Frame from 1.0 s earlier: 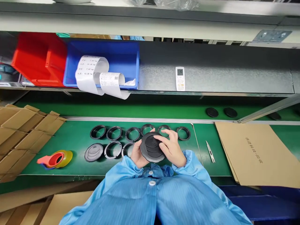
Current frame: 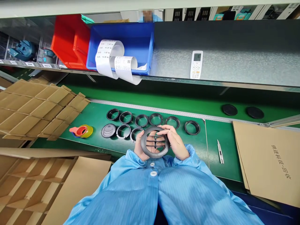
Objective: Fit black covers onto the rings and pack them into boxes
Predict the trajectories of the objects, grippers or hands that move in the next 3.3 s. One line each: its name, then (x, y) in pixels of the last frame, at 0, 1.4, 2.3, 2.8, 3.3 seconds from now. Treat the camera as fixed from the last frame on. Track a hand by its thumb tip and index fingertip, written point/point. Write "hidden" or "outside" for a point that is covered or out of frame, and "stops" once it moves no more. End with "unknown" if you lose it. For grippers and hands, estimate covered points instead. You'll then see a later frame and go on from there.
black louvered cover: (155, 142) (191, 122) (114, 168) (4, 181) (27, 168)
black plastic ring: (192, 128) hidden (93, 185) hidden hidden
left hand: (145, 130)/(161, 132) (148, 138)/(151, 138) (110, 169)/(115, 163) outside/(1, 185) (29, 171)/(25, 170)
right hand: (170, 132)/(158, 134) (185, 123)/(192, 116) (118, 176)/(104, 162) unknown

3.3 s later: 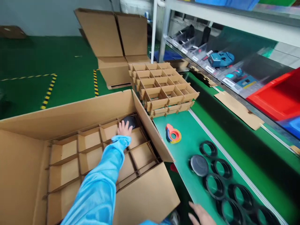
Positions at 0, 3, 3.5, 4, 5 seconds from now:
black louvered cover: (129, 122) hidden hidden hidden (193, 181)
right hand: (188, 209)/(185, 201) outside outside outside outside

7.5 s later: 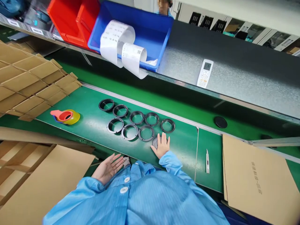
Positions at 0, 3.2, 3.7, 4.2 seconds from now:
black louvered cover: (220, 122) (220, 122) (210, 115) (172, 112)
right hand: (152, 144)/(159, 133) (202, 129)/(201, 132) (212, 117)/(210, 117) (174, 118)/(172, 121)

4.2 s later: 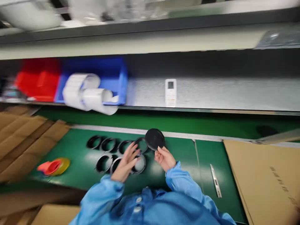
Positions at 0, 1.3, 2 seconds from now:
black louvered cover: (155, 139) outside (128, 188)
left hand: (139, 154)/(138, 142) (89, 189)/(118, 183) (118, 177)/(132, 174)
right hand: (156, 147)/(157, 150) (111, 211)/(105, 200) (131, 197)/(134, 164)

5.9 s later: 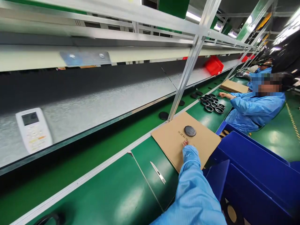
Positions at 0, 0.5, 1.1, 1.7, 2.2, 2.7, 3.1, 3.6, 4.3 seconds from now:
black louvered cover: (190, 131) (189, 129) outside hidden hidden hidden hidden hidden hidden
right hand: (185, 137)/(183, 138) (188, 129)/(185, 130) (83, 216)/(91, 209) outside unknown

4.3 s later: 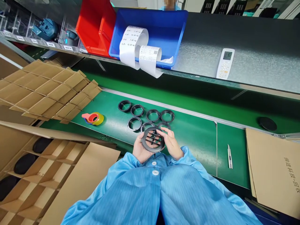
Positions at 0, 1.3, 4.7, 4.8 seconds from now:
black louvered cover: (153, 139) (164, 140) hidden hidden
left hand: (145, 133)/(155, 132) (138, 148)/(140, 149) unknown
right hand: (162, 139)/(155, 134) (161, 144)/(163, 131) (205, 125)/(204, 127) (237, 122)/(233, 123)

